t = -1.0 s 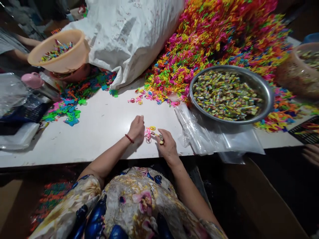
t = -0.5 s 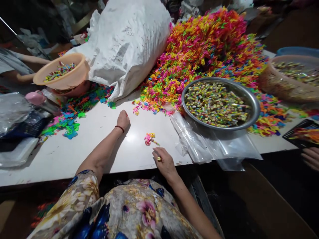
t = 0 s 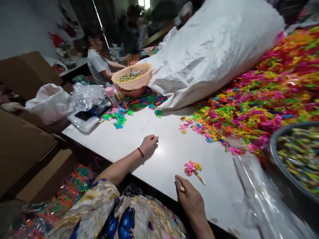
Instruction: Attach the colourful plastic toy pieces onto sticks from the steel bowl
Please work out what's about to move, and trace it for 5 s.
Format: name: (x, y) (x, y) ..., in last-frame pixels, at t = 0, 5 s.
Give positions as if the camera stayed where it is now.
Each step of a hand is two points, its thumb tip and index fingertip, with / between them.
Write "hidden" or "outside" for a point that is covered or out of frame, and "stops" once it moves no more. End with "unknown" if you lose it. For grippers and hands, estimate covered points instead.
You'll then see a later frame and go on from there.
yellow wrapped candy stick: (182, 189) (141, 137)
left hand: (159, 138)/(157, 142) (138, 95)/(137, 93)
right hand: (177, 181)/(175, 176) (143, 137)/(140, 138)

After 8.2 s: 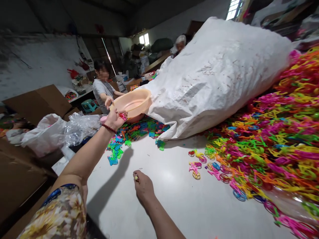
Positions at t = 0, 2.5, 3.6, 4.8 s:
peach plastic basin: (132, 105) (126, 109) stops
magenta and yellow toy bicycle: (195, 170) (197, 173) outside outside
yellow wrapped candy stick: (136, 178) hidden outside hidden
left hand: (115, 109)/(122, 110) (202, 181)/(194, 171) outside outside

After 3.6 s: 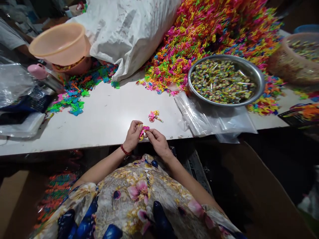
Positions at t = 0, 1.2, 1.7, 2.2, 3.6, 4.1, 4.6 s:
magenta and yellow toy bicycle: (144, 132) (160, 115) (167, 112) (175, 110) stops
yellow wrapped candy stick: (149, 134) hidden hidden (179, 117) stops
handful of wrapped candy sticks: hidden hidden hidden (212, 87) hidden (159, 102) (159, 102)
yellow and blue toy bicycle: hidden hidden hidden hidden hidden (129, 101) (133, 107)
yellow wrapped candy stick: hidden hidden hidden hidden hidden (155, 103) (151, 114)
left hand: (143, 124)/(142, 124) (163, 121)/(159, 111) (154, 101)/(153, 98) (161, 98)/(156, 87) (135, 104)/(135, 103) (128, 94)/(126, 95) unknown
right hand: (147, 132)/(145, 133) (168, 107)/(167, 104) (155, 93)/(155, 89) (203, 94)/(209, 83) unknown

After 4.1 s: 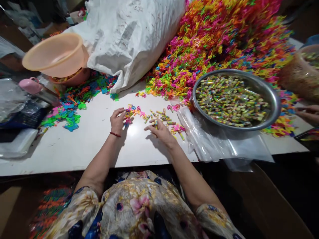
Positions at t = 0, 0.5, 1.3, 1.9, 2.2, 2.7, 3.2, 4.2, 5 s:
yellow and blue toy bicycle: (127, 118) (131, 126) (139, 142) (140, 143) (141, 143) (146, 145) (156, 138) stops
yellow wrapped candy stick: (155, 123) (150, 136) (145, 144) (146, 146) (146, 147) (150, 148) hidden hidden hidden
pink bicycle with red and blue wheels: hidden hidden (128, 122) (128, 122) (128, 122) (128, 122) (130, 126) (141, 141) (143, 143)
yellow wrapped candy stick: hidden hidden (150, 146) (150, 148) (151, 152) (156, 154) (154, 149) (150, 140) (147, 143)
right hand: (148, 124)/(149, 122) (142, 135)/(140, 137) (141, 144)/(140, 141) (142, 145)/(141, 142) (143, 147)/(141, 143) (149, 147)/(146, 145) (148, 143)/(147, 142) (145, 141)/(145, 140) (145, 144)/(142, 143)

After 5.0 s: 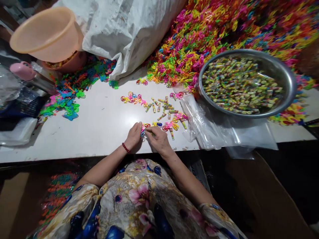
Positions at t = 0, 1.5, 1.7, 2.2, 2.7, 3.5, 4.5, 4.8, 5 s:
pink bicycle with red and blue wheels: (144, 131) (137, 115) stops
yellow wrapped candy stick: (149, 131) (138, 121) stops
orange and magenta toy bicycle: hidden (139, 105) (139, 105) (139, 105) (139, 105) (139, 105) (143, 104) (142, 101) (140, 113)
yellow wrapped candy stick: hidden (147, 130) (142, 135) (140, 136) (140, 136) (140, 136) (141, 135) (142, 134) (151, 133)
left hand: (142, 122)/(140, 130) (132, 119)/(127, 117) (128, 107)/(127, 107) (132, 101)/(129, 101) (130, 98)/(129, 96) (130, 101)/(134, 100) (145, 107)/(144, 103) (148, 101)/(145, 99) (143, 104)/(143, 106)
right hand: (146, 132)/(143, 131) (146, 131)/(145, 130) (142, 136)/(139, 134) (140, 138)/(138, 134) (140, 137)/(138, 134) (141, 138)/(138, 134) (141, 137)/(139, 134) (143, 136)/(140, 132) (146, 132)/(146, 130)

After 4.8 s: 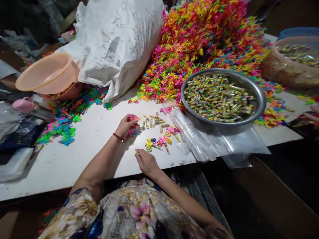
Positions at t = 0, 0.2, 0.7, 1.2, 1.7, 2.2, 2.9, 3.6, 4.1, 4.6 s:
pink bicycle with red and blue wheels: (132, 133) (132, 133) (132, 133) (132, 133) (132, 133) (132, 133) (131, 133) (133, 139) (135, 144) (135, 144)
yellow wrapped candy stick: (131, 140) (131, 140) (131, 140) (131, 140) (131, 140) (131, 140) (129, 138) (134, 147) (137, 152) (137, 152)
orange and magenta toy bicycle: (133, 120) (132, 132) (130, 145) (136, 151) (136, 151) (137, 151) (139, 155) (142, 154) stops
yellow wrapped candy stick: (137, 153) (145, 150) (147, 142) (142, 149) (146, 152) (144, 155) (144, 154) hidden hidden hidden
light pink toy bicycle: hidden hidden (140, 134) (140, 134) (140, 134) (140, 134) (140, 134) (135, 134) (91, 109) hidden
left hand: (138, 120)/(135, 118) (133, 124)/(135, 125) (126, 132)/(136, 135) (137, 145)/(135, 145) (136, 144)/(136, 147) (136, 145)/(134, 149) (132, 138)/(132, 141) (132, 133)/(133, 133) (89, 102)/(90, 103) (123, 104)/(122, 105)
right hand: (137, 155)/(134, 151) (140, 150)/(140, 147) (144, 144)/(143, 140) (141, 151)/(138, 146) (140, 152)/(141, 149) (139, 155)/(139, 153) (142, 154)/(141, 152) (135, 139)/(135, 135) (140, 126)/(143, 123) (145, 127)/(142, 125)

